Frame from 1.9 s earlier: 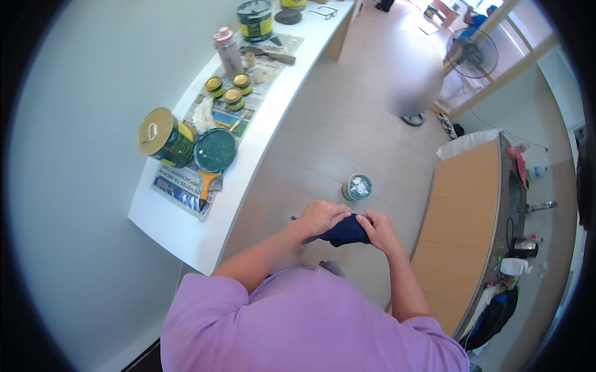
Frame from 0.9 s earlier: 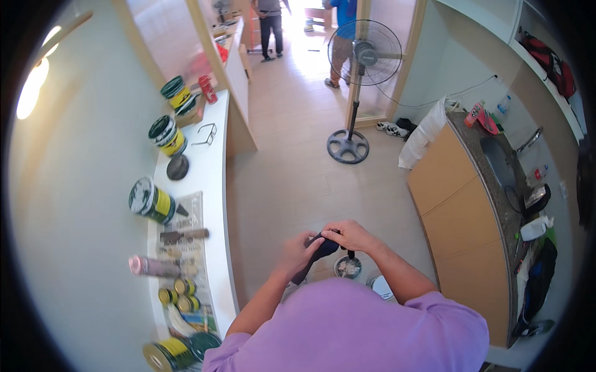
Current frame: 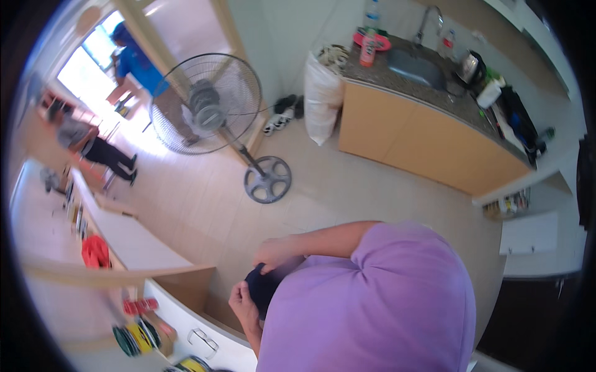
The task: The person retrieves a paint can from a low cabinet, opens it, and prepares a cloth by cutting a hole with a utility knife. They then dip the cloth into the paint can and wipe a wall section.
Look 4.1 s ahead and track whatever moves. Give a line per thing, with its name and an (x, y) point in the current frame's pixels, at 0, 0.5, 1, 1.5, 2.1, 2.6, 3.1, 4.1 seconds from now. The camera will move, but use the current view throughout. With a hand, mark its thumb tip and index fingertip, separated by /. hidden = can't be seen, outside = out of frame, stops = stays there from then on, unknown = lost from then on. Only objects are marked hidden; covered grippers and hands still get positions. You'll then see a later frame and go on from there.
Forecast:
navy blue cloth: (262, 286) (203, 230) (156, 193) (124, 184) (94, 191) (88, 212) (97, 203) (105, 202)
silver utility knife: hidden hidden hidden (87, 238) (87, 238) (91, 241) (78, 228) (89, 213)
left hand: (245, 283)/(250, 285) (182, 227)/(187, 235) (140, 192)/(146, 197) (117, 191)/(120, 192) (93, 191)/(95, 191) (89, 205)/(90, 205) (96, 205)/(99, 206) (102, 209)/(104, 211)
right hand: (265, 274)/(263, 267) (208, 214)/(206, 212) (161, 181)/(161, 182) (124, 174)/(125, 178) (94, 185)/(95, 186) (92, 238)/(93, 244) (79, 231)/(82, 234) (88, 215)/(92, 219)

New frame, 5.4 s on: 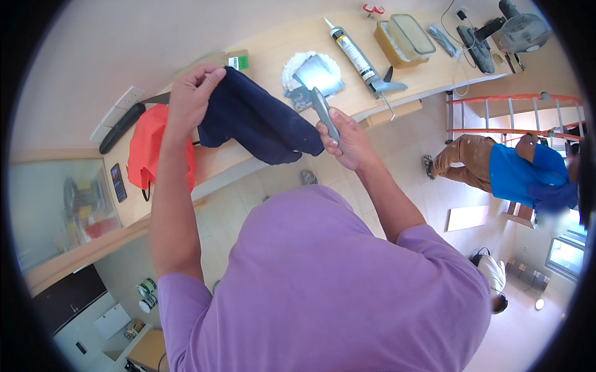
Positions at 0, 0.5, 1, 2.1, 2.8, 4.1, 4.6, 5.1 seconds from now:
navy blue cloth: (261, 119) (262, 138) (244, 118) (250, 131) (166, 288) (97, 301) (80, 288) (75, 276)
silver utility knife: (325, 116) (312, 119) (271, 82) (246, 36) (124, 268) (76, 280) (63, 270) (62, 260)
left hand: (219, 72)/(223, 73) (258, 95)/(260, 96) (233, 70)/(236, 71) (224, 156)/(217, 151) (180, 312)/(181, 307) (101, 312)/(101, 310) (83, 297)/(84, 295) (74, 284)/(76, 282)
right hand: (333, 110)/(316, 111) (324, 108)/(303, 113) (272, 71)/(263, 83) (248, 30)/(240, 42) (127, 269)/(132, 263) (75, 280)/(79, 279) (64, 272)/(66, 270) (62, 262)/(64, 258)

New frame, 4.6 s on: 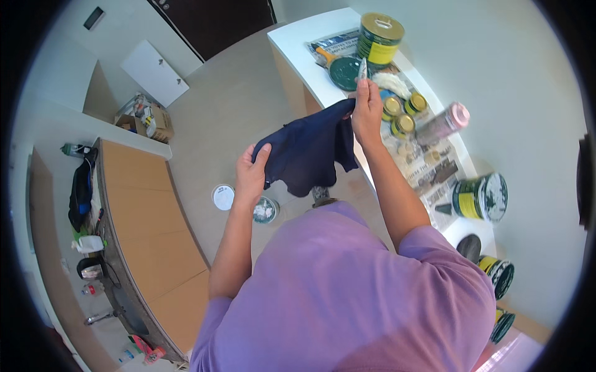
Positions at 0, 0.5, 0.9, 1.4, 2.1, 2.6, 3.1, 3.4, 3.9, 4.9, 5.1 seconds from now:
navy blue cloth: (309, 149) (285, 60) (296, 45) (298, 43) (283, 29) (237, 60) (234, 40) (237, 41) (241, 40) (237, 21) (234, 25)
silver utility knife: (362, 73) (332, 27) (348, 18) (335, 33) (283, 46) (240, 76) (240, 50) (255, 46) (251, 40) (239, 25) (242, 28)
left hand: (268, 145)/(273, 146) (256, 45)/(260, 51) (278, 20)/(280, 25) (294, 21)/(294, 25) (286, 13)/(289, 16) (242, 45)/(241, 49) (240, 28)/(236, 33) (242, 28)/(241, 32) (238, 39)/(240, 40) (243, 17)/(243, 18) (239, 21)/(240, 21)
right hand: (364, 82)/(355, 84) (328, 27)/(332, 35) (342, 16)/(349, 26) (329, 31)/(335, 38) (277, 45)/(285, 50) (237, 72)/(238, 83) (239, 47)/(235, 57) (248, 42)/(246, 49) (245, 38)/(244, 41) (238, 22)/(235, 28) (239, 26)/(237, 32)

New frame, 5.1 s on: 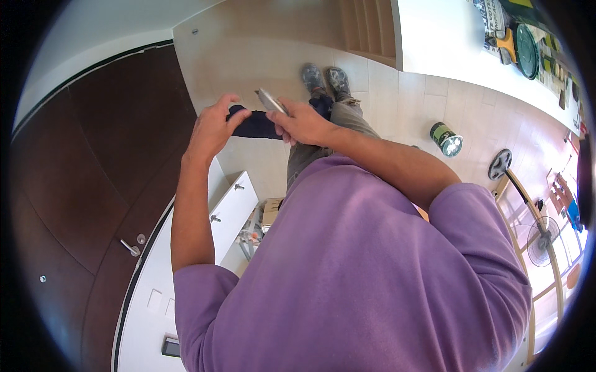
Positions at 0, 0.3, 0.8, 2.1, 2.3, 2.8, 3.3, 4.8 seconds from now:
navy blue cloth: (256, 125) (263, 118) (263, 104) (286, 96) (296, 97) (301, 92) (315, 96) (315, 104)
silver utility knife: (273, 106) (287, 118) (278, 107) (313, 72) (308, 63) (316, 70) (323, 72) (322, 79)
left hand: (242, 111)/(235, 108) (248, 105)/(245, 105) (254, 83)/(250, 83) (272, 64)/(267, 68) (283, 67)/(276, 70) (291, 63)/(278, 65) (299, 76)/(299, 82) (298, 88)/(300, 90)
right hand: (270, 115)/(276, 119) (287, 128)/(295, 123) (281, 122)/(292, 111) (299, 87)/(305, 85) (301, 71)/(301, 77) (306, 79)/(311, 87) (312, 77)/(309, 81) (313, 88)/(315, 93)

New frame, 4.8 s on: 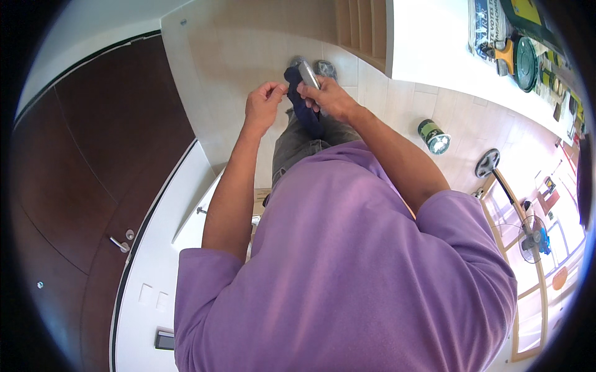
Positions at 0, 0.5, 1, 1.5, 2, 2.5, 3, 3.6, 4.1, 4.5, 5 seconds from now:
navy blue cloth: (301, 104) (300, 107) (299, 112) (279, 112) (295, 120) (301, 114) (308, 111) (303, 104) (281, 107) (279, 106) (286, 105)
silver utility knife: (309, 79) (309, 81) (308, 91) (307, 82) (299, 74) (291, 78) (297, 75) (321, 73) (306, 47) (284, 71) (287, 66)
left hand: (284, 87)/(286, 88) (287, 92)/(286, 92) (285, 82)/(284, 78) (245, 93)/(245, 93) (277, 88)/(286, 86) (285, 81)/(302, 83) (290, 77)/(306, 81) (294, 77)/(294, 72) (252, 75)/(250, 67) (250, 83)/(246, 85) (263, 93)/(258, 97)
right hand: (299, 89)/(301, 93) (300, 91)/(303, 95) (297, 95)/(296, 100) (310, 73)/(293, 79) (304, 82)/(294, 77) (299, 86)/(292, 73) (305, 82)/(299, 70) (311, 79)/(307, 94) (294, 62)/(296, 68) (272, 86)/(280, 91) (277, 81)/(286, 86)

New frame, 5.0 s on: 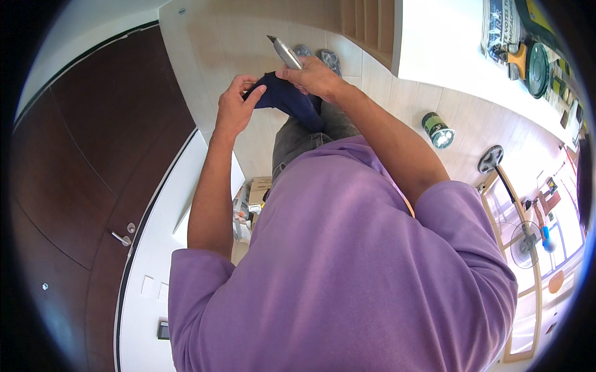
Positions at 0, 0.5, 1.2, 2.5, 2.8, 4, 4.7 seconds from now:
navy blue cloth: (287, 99) (265, 96) (241, 94) (226, 95) (233, 95) (289, 101) (283, 99)
silver utility knife: (289, 58) (265, 52) (259, 103) (246, 104) (236, 111) (291, 72) (325, 74)
left hand: (263, 86)/(258, 90) (227, 73)/(231, 72) (210, 66)/(209, 71) (199, 68)/(200, 74) (207, 70)/(211, 79) (272, 89)/(272, 92) (256, 91)/(255, 91)
right hand: (278, 73)/(287, 79) (256, 69)/(261, 72) (257, 116)/(267, 116) (245, 117)/(255, 114) (242, 125)/(248, 117) (280, 89)/(284, 93) (323, 86)/(331, 66)

